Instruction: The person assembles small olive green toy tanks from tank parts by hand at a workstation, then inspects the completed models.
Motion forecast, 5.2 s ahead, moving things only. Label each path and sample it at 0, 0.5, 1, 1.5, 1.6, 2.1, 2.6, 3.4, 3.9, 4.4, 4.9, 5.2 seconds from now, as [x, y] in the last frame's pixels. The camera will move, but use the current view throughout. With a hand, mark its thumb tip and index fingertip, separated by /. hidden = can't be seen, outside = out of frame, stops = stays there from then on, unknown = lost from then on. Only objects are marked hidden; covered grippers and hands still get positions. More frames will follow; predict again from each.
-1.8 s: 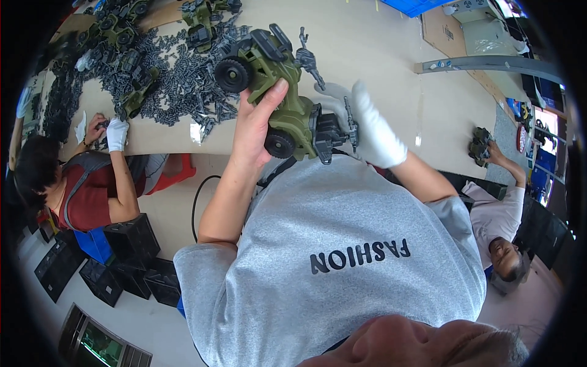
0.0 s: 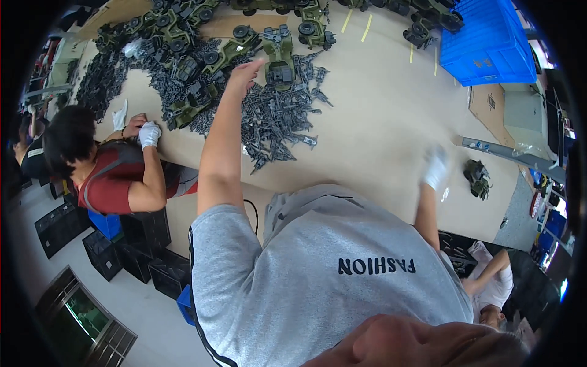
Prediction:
olive green toy vehicle: [278, 55] [283, 54] [319, 88] [348, 161] [346, 164] [347, 163] [360, 159] [392, 160] [475, 214] stops
olive green toy vehicle: [314, 28] [314, 28] [314, 28] [314, 28] [314, 28] [314, 28] [314, 28] [314, 28] [314, 28] [313, 40] [336, 146] [343, 165]
small gray toy gun: hidden [351, 100] [413, 175] [400, 219] [397, 220] [397, 223] [399, 218] hidden hidden hidden hidden hidden
small gray toy gun: hidden hidden hidden hidden hidden hidden hidden hidden hidden [358, 87] [390, 186] [386, 211]
left hand: [262, 61]/[257, 64] [281, 56]/[277, 59] [306, 82]/[323, 75] [344, 167]/[353, 151] [343, 172]/[349, 153] [353, 183]/[346, 146] [370, 185]/[358, 149] [403, 168]/[392, 156] [302, 20]/[290, 25] [308, 31]/[315, 36] [331, 146]/[337, 132] [340, 169]/[338, 146]
right hand: [436, 147]/[436, 145] [354, 106]/[350, 99] [418, 160]/[408, 166] [416, 189]/[385, 189] [410, 195]/[382, 189] [413, 197]/[386, 197] [412, 205]/[391, 201] [415, 187]/[405, 176] [420, 132]/[421, 129] [354, 81]/[354, 81] [403, 154]/[369, 160] [406, 193]/[374, 182]

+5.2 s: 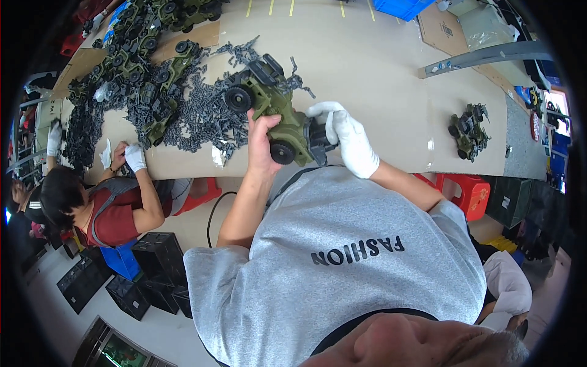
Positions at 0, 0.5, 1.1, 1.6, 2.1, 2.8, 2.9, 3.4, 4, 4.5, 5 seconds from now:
olive green toy vehicle: [277, 114] [297, 123] [437, 106] [452, 107] stops
olive green toy vehicle: [176, 64] [176, 64] [176, 64] [200, 48] [224, 38] [266, 109] [267, 116] [284, 140] [279, 139] [282, 134] [286, 133]
small gray toy gun: [334, 139] [355, 150] hidden hidden hidden hidden hidden hidden hidden hidden hidden
small gray toy gun: hidden hidden hidden hidden hidden [339, 126] [358, 117] [361, 150] [358, 155] [361, 155] [363, 155]
left hand: [275, 118]/[270, 100] [299, 139]/[287, 114] [187, 84]/[192, 85] [203, 43]/[200, 70] [240, 60]/[230, 45] [268, 101]/[272, 89] [260, 108]/[269, 97] [272, 127]/[285, 114] [280, 132]/[284, 117] [288, 128]/[293, 118] [286, 123]/[292, 110]
right hand: [341, 109]/[313, 118] [354, 116]/[323, 118] [440, 112]/[434, 112] [243, 43]/[259, 39] [242, 26]/[254, 17] [330, 96]/[328, 121] [354, 80]/[348, 112] [358, 101]/[350, 142] [343, 116]/[333, 128] [341, 114]/[337, 131] [347, 122]/[323, 129]

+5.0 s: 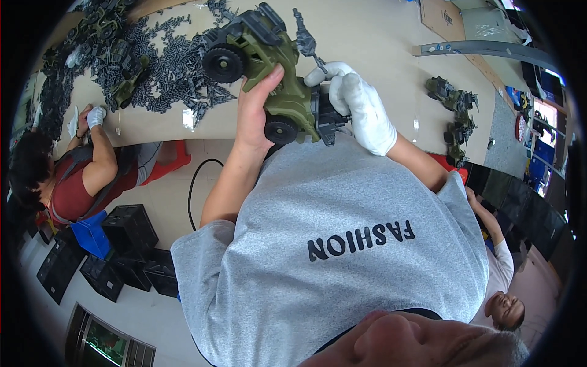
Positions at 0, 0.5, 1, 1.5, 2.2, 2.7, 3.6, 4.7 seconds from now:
olive green toy vehicle: [275, 81] [289, 91] [332, 74] [422, 72] [428, 89] stops
olive green toy vehicle: outside outside outside outside outside [262, 69] [278, 73] [375, 94]
left hand: [277, 69]/[284, 57] [304, 98]/[304, 80] [333, 58]/[331, 67] outside outside [243, 46]/[249, 48] [270, 80]/[280, 61] [347, 87]/[338, 81]
right hand: [350, 77]/[318, 83] [366, 66]/[325, 74] [363, 69]/[339, 74] [376, 47]/[384, 44] [312, 34]/[316, 27] [288, 24]/[292, 20] [360, 78]/[336, 101] [388, 110]/[384, 103]

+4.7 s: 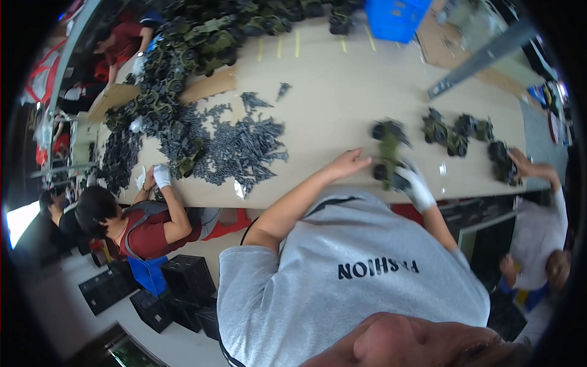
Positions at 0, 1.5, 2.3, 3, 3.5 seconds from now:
olive green toy vehicle: [390, 154] hidden [442, 127] stops
olive green toy vehicle: hidden hidden [217, 91] [189, 115] [223, 158]
left hand: [362, 153]/[358, 148] [225, 14]/[243, 10] [217, 68]/[227, 78] [211, 104]/[216, 100] [232, 151]/[244, 142]
right hand: [402, 167]/[403, 159] outside [302, 83]/[307, 64] [281, 140]/[289, 133] [305, 138]/[299, 158]

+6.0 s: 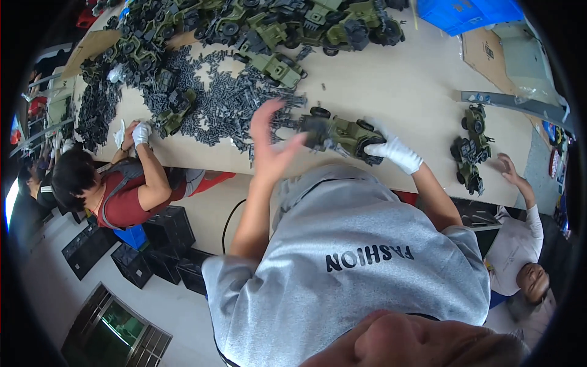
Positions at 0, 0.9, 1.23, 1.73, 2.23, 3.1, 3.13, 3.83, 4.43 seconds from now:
olive green toy vehicle: [344, 136] [266, 173] [295, 174] [305, 186] [307, 186] [487, 141] [501, 158] stops
olive green toy vehicle: [273, 64] [273, 64] [273, 64] [273, 64] [273, 64] [268, 65] [264, 66] [238, 69] [329, 138]
small gray toy gun: hidden [338, 156] [355, 187] [361, 176] [361, 195] hidden hidden hidden hidden
small gray toy gun: hidden hidden hidden hidden hidden hidden hidden [325, 58] [380, 166]
left hand: [312, 140]/[295, 107] [253, 157]/[268, 149] [282, 153]/[294, 144] [307, 163]/[305, 148] [313, 171]/[313, 155] [270, 61]/[237, 71] [272, 58]/[233, 69] [226, 83]/[253, 67] [309, 117]/[317, 107]
right hand: [362, 147]/[363, 116] [330, 127]/[328, 155] [349, 153]/[345, 181] [357, 142]/[340, 164] [360, 163]/[335, 169] [467, 128]/[467, 128] [459, 119]/[461, 119] [319, 64]/[323, 64] [383, 136]/[356, 149]

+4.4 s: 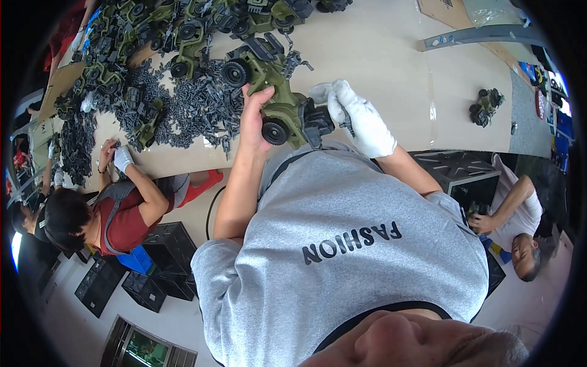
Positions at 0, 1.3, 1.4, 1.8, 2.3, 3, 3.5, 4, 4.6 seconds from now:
olive green toy vehicle: [278, 95] [315, 98] [325, 99] [449, 87] [455, 85] hidden hidden hidden hidden
olive green toy vehicle: [190, 52] [190, 52] [190, 52] [187, 39] [168, 55] [252, 107] [268, 121] [286, 138] [429, 96]
small gray toy gun: hidden hidden hidden hidden hidden [328, 124] [338, 138] [348, 153] hidden
left hand: [264, 88]/[272, 79] [318, 92]/[308, 79] [332, 93]/[321, 81] [191, 51]/[174, 42] [174, 72]/[157, 64] [233, 100]/[247, 88] [261, 108]/[261, 93] [284, 128]/[281, 107] [247, 59]/[228, 46]
right hand: [339, 86]/[318, 108] [347, 108]/[341, 93] [356, 110]/[347, 99] [453, 94]/[447, 91] [245, 75]/[247, 73] [318, 84]/[307, 113] [324, 121]/[308, 112] [344, 113]/[310, 123] [442, 103]/[434, 100]

